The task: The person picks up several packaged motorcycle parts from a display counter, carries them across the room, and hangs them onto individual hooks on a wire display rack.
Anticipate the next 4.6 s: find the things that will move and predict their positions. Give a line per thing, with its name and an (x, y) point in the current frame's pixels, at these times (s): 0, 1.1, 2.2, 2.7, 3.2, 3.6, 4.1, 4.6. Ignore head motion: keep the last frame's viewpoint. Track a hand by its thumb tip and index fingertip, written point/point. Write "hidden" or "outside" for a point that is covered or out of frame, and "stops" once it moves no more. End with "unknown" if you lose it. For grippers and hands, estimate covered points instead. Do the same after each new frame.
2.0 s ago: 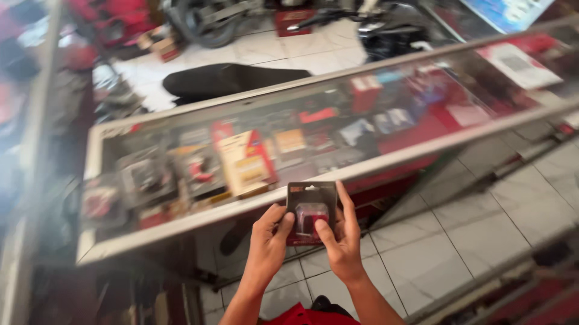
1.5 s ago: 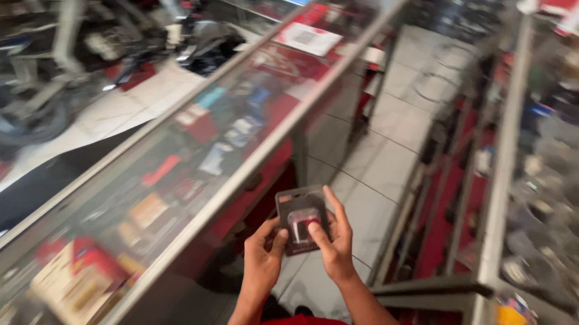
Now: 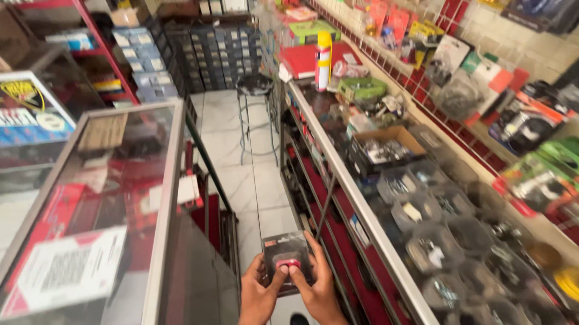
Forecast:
black blister pack with red motorcycle part: (288, 263) (290, 140) (283, 60) (299, 58) (315, 19) outside outside outside
left hand: (285, 267)/(280, 253) (287, 140)/(286, 137) (284, 50)/(285, 53) (300, 49)/(301, 51) (317, 4)/(317, 7) outside unknown
right hand: (293, 267)/(307, 233) (294, 139)/(306, 124) (284, 64)/(299, 53) (299, 63)/(315, 53) (322, 28)/(339, 20) outside outside outside

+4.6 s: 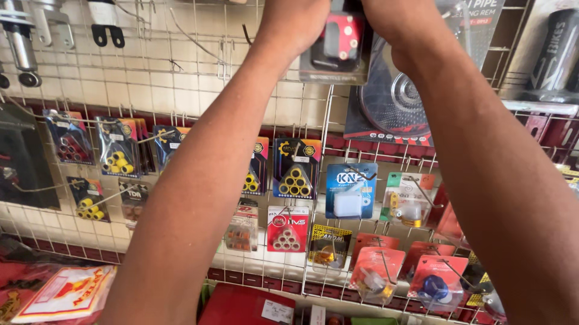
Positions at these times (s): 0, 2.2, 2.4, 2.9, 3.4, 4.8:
black blister pack with red motorcycle part: (337, 34) (319, 72) (319, 72) (323, 71) hidden hidden
left hand: outside (312, 63)/(312, 56) (304, 82)/(313, 56) (302, 98)/(310, 60) (338, 118)/(350, 93) unknown
right hand: outside/(357, 6) (334, 85)/(324, 55) (333, 87)/(323, 48) (330, 101)/(325, 49) (370, 120)/(373, 82) unknown

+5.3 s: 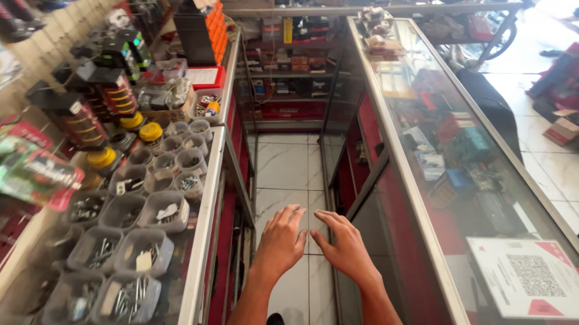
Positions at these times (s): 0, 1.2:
left hand: (303, 232)/(302, 208) (319, 117)/(320, 105)
right hand: (312, 232)/(316, 212) (331, 110)/(336, 103)

